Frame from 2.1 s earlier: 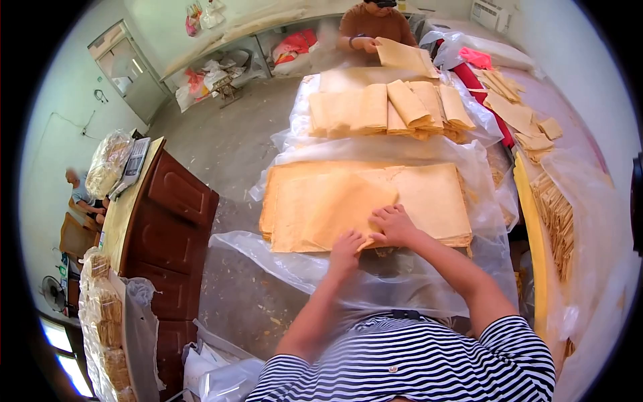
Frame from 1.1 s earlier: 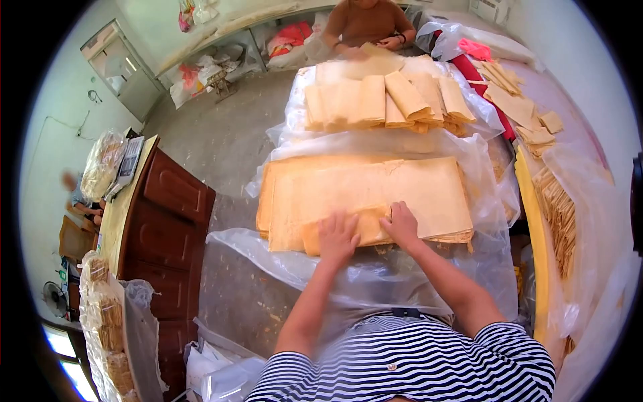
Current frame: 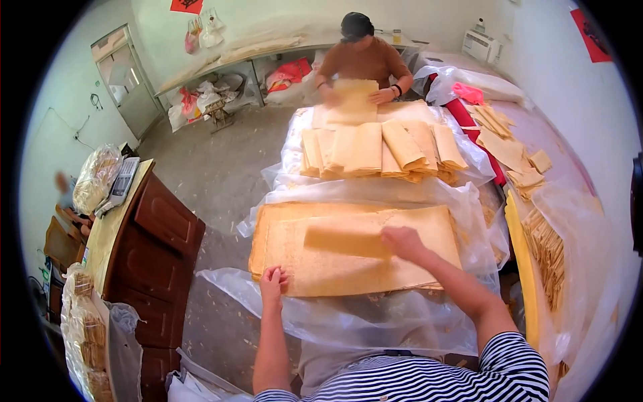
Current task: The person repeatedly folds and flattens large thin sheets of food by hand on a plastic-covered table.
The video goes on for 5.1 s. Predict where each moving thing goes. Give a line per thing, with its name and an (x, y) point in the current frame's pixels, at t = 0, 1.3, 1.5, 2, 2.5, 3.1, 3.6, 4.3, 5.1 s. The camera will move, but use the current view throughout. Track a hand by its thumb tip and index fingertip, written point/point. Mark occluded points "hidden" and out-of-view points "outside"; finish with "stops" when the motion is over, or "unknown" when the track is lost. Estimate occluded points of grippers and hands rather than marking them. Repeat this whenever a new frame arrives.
thin yellow tofu skin sheet: (348, 241) (397, 149) stops
thin yellow tofu skin sheet: (321, 266) (280, 270) (264, 270) (259, 270) (250, 278) (346, 254) (404, 247) (420, 242) (431, 248)
left hand: (277, 269)/(280, 266) (275, 274)/(273, 269) (282, 275)/(269, 267) (280, 278)/(271, 273) (264, 284)/(255, 275) (289, 261)/(282, 239) (407, 264)/(409, 244) (379, 251)/(375, 234) (394, 266)/(392, 252)
right hand: (383, 239)/(386, 237) (283, 279)/(283, 272) (285, 274)/(283, 271) (278, 276)/(280, 274) (332, 252)/(331, 255) (401, 249)/(400, 251) (439, 266)/(438, 269) (404, 274)/(409, 259) (426, 261)/(427, 263)

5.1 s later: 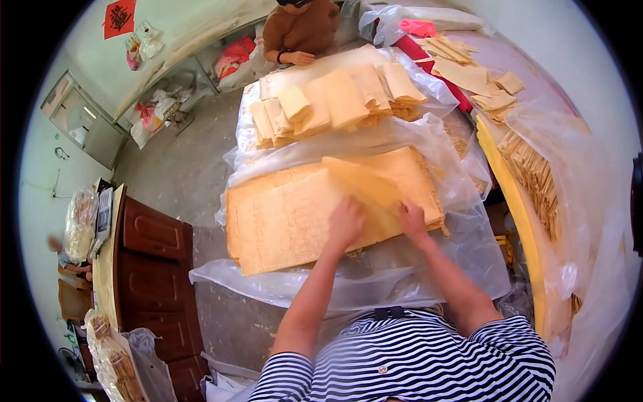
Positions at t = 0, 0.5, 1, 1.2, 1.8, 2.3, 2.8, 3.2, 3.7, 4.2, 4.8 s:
thin yellow tofu skin sheet: (372, 194) (456, 149) (504, 137) (442, 139) (329, 226) (329, 222) (316, 216) (314, 214) (316, 228) (316, 220) (319, 225)
left hand: (365, 217)/(360, 203) (363, 226)/(361, 207) (363, 225)/(361, 208) (356, 223)/(345, 202) (305, 260)/(297, 241) (324, 261)/(323, 235) (302, 242)/(301, 240) (311, 253)/(299, 236) (294, 250)/(295, 251) (287, 226)/(281, 219) (323, 228)/(313, 212)
right hand: (397, 205)/(400, 207) (498, 137)/(493, 132) (541, 113)/(532, 109) (461, 142)/(451, 142) (374, 204)/(373, 194) (384, 221)/(376, 205) (356, 216)/(353, 194) (350, 228)/(340, 216) (361, 222)/(361, 220) (338, 195)/(344, 192) (331, 224)/(325, 203)

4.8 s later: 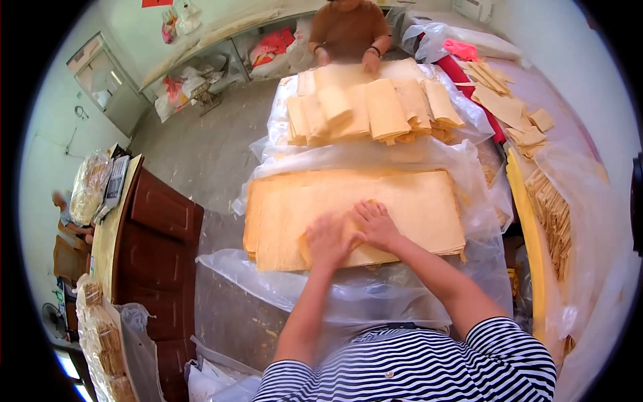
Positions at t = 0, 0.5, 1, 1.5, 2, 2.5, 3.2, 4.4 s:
thin yellow tofu skin sheet: (344, 232) (337, 246) (379, 102) (383, 109) stops
thin yellow tofu skin sheet: hidden (299, 229) (299, 229) (299, 229) (269, 245) (268, 241) (263, 245) (261, 244)
left hand: (348, 236)/(341, 219) (312, 243)/(309, 241) (273, 241)/(273, 241) (264, 264)/(257, 258) (267, 258)/(261, 248) (274, 254)/(263, 244) (268, 253)/(263, 246) (265, 255)/(268, 252)
right hand: (356, 234)/(354, 211) (372, 248)/(362, 227) (396, 130)/(397, 126) (345, 248)/(341, 234) (285, 260)/(282, 248) (273, 251)/(276, 250) (267, 249)/(266, 248) (273, 257)/(270, 249)

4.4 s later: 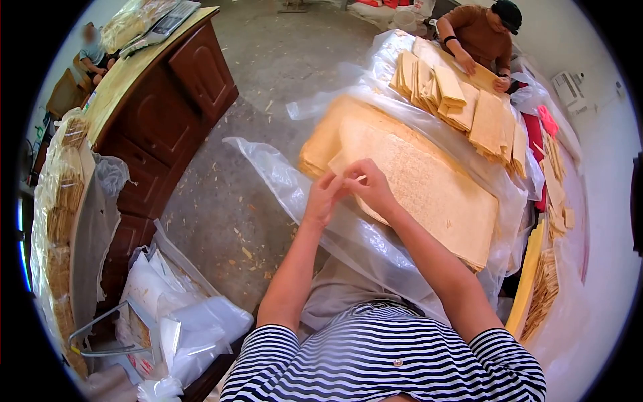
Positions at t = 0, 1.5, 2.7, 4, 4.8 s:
thin yellow tofu skin sheet: (385, 167) (392, 170) (389, 171) (446, 191) (471, 215)
left hand: (341, 176)/(344, 175) (337, 184)/(337, 185) (341, 170)/(339, 156) (391, 203)/(390, 191) (431, 213)/(438, 192)
right hand: (347, 183)/(349, 173) (345, 183)/(346, 181) (411, 174)/(408, 172) (474, 216)/(472, 207) (464, 252)/(464, 250)

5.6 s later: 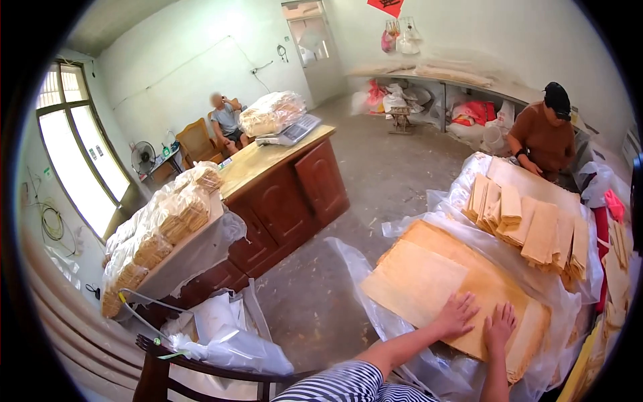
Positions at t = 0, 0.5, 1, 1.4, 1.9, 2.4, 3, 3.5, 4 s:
thin yellow tofu skin sheet: (484, 312) (483, 311) (485, 311) (492, 310) (484, 311) (484, 312) (489, 307) (506, 306) (508, 275)
left hand: (473, 324)/(478, 304) (475, 293)/(475, 276) (469, 307)/(474, 301) (468, 316)/(476, 319) (477, 349)/(480, 344) (474, 354)/(478, 343) (475, 332)/(469, 337) (507, 314)/(503, 309) (512, 280)/(518, 263)

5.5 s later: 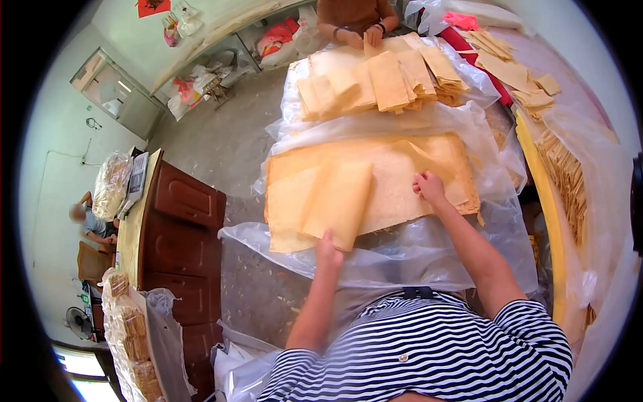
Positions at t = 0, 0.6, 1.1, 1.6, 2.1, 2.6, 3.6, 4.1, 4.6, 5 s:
thin yellow tofu skin sheet: (338, 204) (343, 199) (375, 180) (326, 181) (355, 185) (348, 188) (352, 195) (359, 187) (361, 199) (361, 198)
left hand: (326, 227)/(332, 220) (383, 212)/(374, 194) (372, 214)/(368, 206) (324, 230)/(315, 224) (328, 235)/(324, 219) (316, 222)/(307, 213) (322, 223)/(311, 213) (327, 231)/(319, 212) (330, 220)/(328, 226) (333, 220)/(326, 220)
right hand: (416, 175)/(416, 180) (366, 221)/(374, 195) (413, 174)/(411, 166) (376, 202)/(363, 200) (397, 192)/(398, 188) (395, 205)/(387, 198) (398, 203)/(390, 197) (404, 199)/(403, 199) (400, 189)/(403, 185) (404, 190)/(403, 179)

